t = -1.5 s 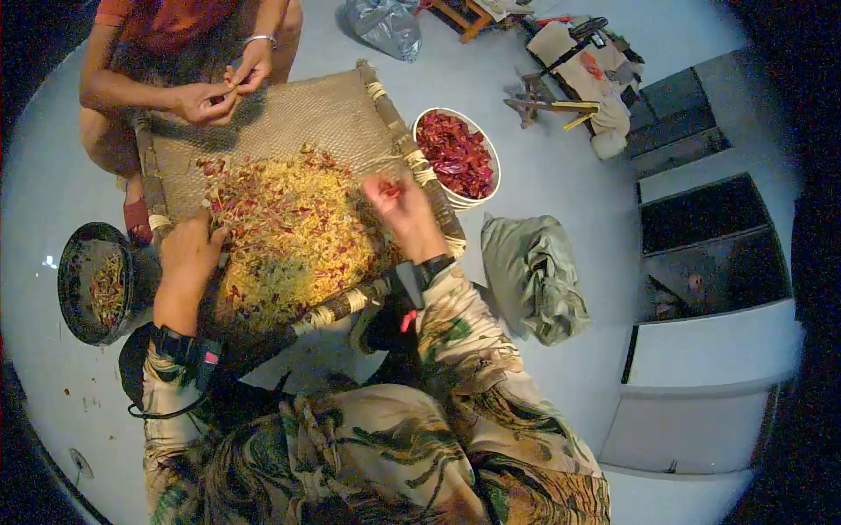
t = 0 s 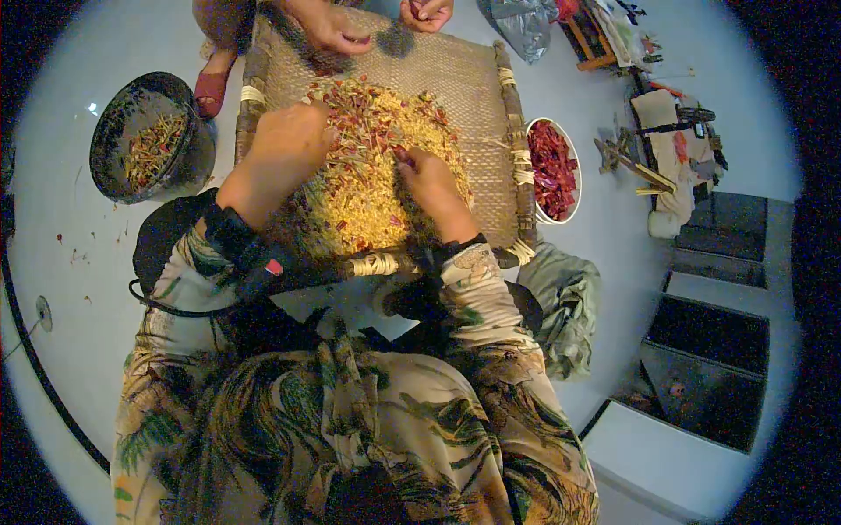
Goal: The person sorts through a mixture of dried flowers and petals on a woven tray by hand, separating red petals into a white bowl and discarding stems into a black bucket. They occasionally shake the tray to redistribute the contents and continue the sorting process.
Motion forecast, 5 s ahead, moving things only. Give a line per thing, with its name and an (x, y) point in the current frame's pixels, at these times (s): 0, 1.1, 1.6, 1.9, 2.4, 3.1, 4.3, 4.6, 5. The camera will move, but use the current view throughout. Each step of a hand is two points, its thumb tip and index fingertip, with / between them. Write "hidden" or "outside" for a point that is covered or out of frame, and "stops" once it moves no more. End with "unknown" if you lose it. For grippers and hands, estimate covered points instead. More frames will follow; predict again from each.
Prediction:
bunch of dried red pieces: hidden hidden (418, 154) (412, 155) (391, 142) (364, 152) (351, 145) (289, 96) (277, 90)
left hand: (331, 134)/(314, 126) (333, 130)/(319, 128) (331, 132)/(319, 129) (352, 145)/(339, 140) (383, 146)/(375, 145) (370, 133)/(378, 144) (349, 120)/(358, 139) (287, 73)/(295, 80) (272, 65)/(283, 69)
right hand: (400, 167)/(407, 158) (414, 151)/(420, 155) (429, 148)/(421, 147) (426, 152)/(419, 151) (407, 170)/(407, 155) (407, 205)/(414, 206) (379, 140)/(381, 138) (326, 170)/(317, 156) (386, 152)/(385, 129)

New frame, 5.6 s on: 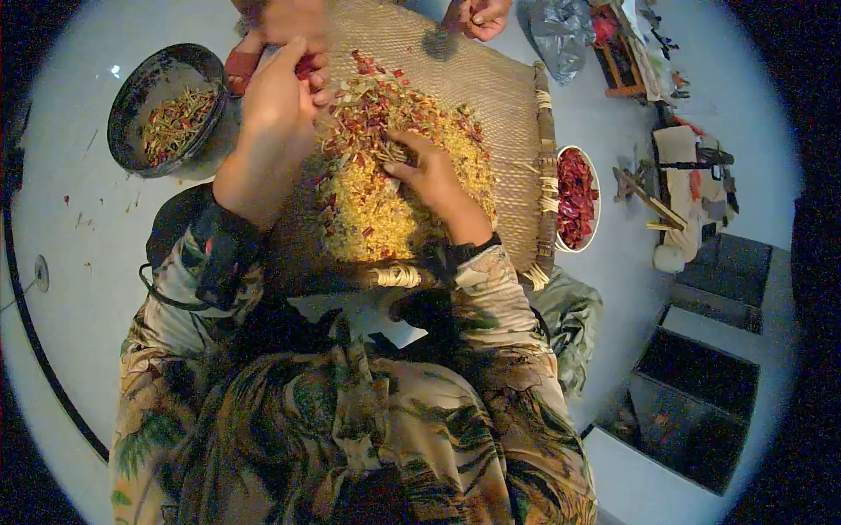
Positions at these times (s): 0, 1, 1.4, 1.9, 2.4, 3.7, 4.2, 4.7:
bunch of dried red pieces: (306, 66) (305, 62) (311, 62) (310, 60) (302, 59) (337, 82) (371, 140) (322, 143)
left hand: (306, 42)/(310, 42) (302, 37)/(316, 44) (308, 35)/(318, 40) (302, 35)/(317, 44) (297, 33)/(311, 42) (338, 56)/(347, 64) (365, 100)/(384, 123) (331, 114)/(334, 122)
right hand: (396, 162)/(398, 136) (331, 202)/(323, 188) (363, 176)/(359, 160) (388, 147)/(392, 137) (366, 135)/(377, 131) (412, 125)/(410, 123) (389, 130)/(383, 135) (579, 217)/(579, 201)

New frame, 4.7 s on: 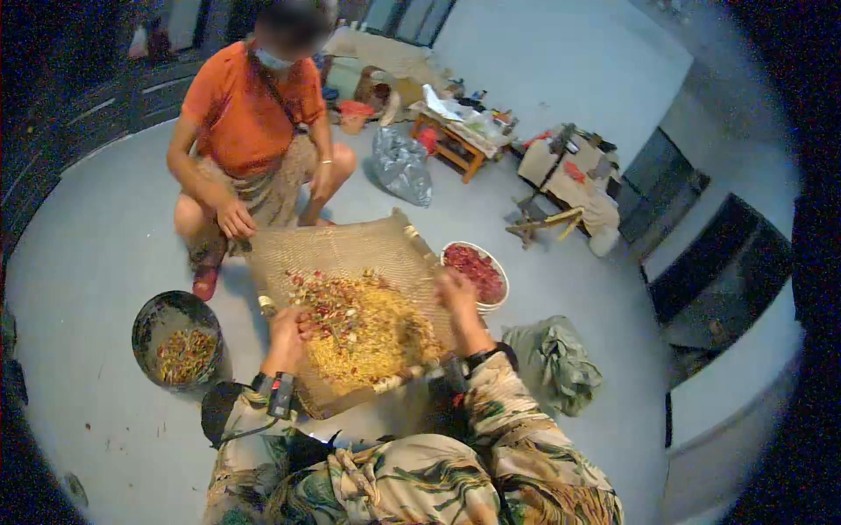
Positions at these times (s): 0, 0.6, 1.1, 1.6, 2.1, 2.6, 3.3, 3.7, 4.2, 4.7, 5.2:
bunch of dried red pieces: (301, 323) (289, 334) (322, 360) (389, 323) (436, 296) hidden hidden hidden hidden hidden hidden
bunch of dried red pieces: hidden hidden hidden hidden hidden hidden (376, 272) (369, 272) (365, 288) (363, 308) hidden
left hand: (298, 306)/(301, 309) (287, 314)/(287, 322) (318, 342)/(325, 349) (362, 329)/(364, 330) (347, 278)/(351, 284) (346, 290)/(350, 297) (340, 282)/(342, 287) (343, 283)/(344, 288) (351, 291)/(360, 301) (361, 295)/(364, 303) (348, 297)/(352, 297)
right hand: (443, 276)/(442, 270) (649, 321)/(643, 320) (375, 356)/(366, 362) (363, 325)/(346, 333) (447, 282)/(435, 284) (482, 268)/(470, 269) (377, 277)/(376, 271) (369, 273)/(366, 265) (376, 277)/(370, 273) (369, 307)/(366, 302) (387, 276)/(390, 276)

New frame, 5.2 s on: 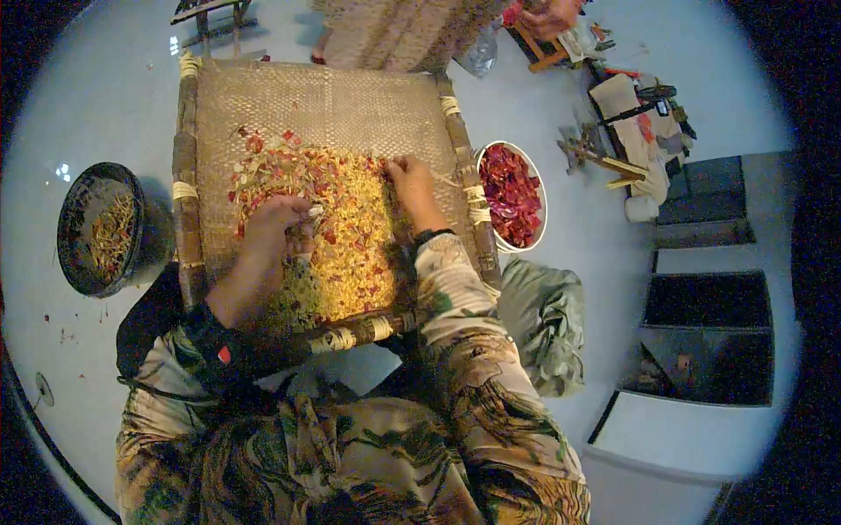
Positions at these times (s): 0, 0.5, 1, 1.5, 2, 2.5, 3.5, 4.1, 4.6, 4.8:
bunch of dried red pieces: hidden hidden hidden hidden (324, 235) (314, 241) (305, 233) stops
left hand: (298, 212)/(306, 210) (303, 208)/(311, 206) (318, 228)/(319, 229) (315, 227)/(323, 233) (313, 219)/(324, 231) (313, 210)/(323, 224) (303, 207)/(308, 217) (299, 207)/(305, 218) (288, 200)/(300, 213) (293, 204)/(303, 215)
right hand: (391, 165)/(397, 165) (389, 160)/(390, 160) (372, 204)/(373, 201) (383, 211)/(383, 203) (354, 221)/(356, 211) (332, 235)/(331, 226) (370, 149)/(375, 142) (357, 158)/(361, 153) (319, 202)/(316, 191) (359, 178)/(363, 169)

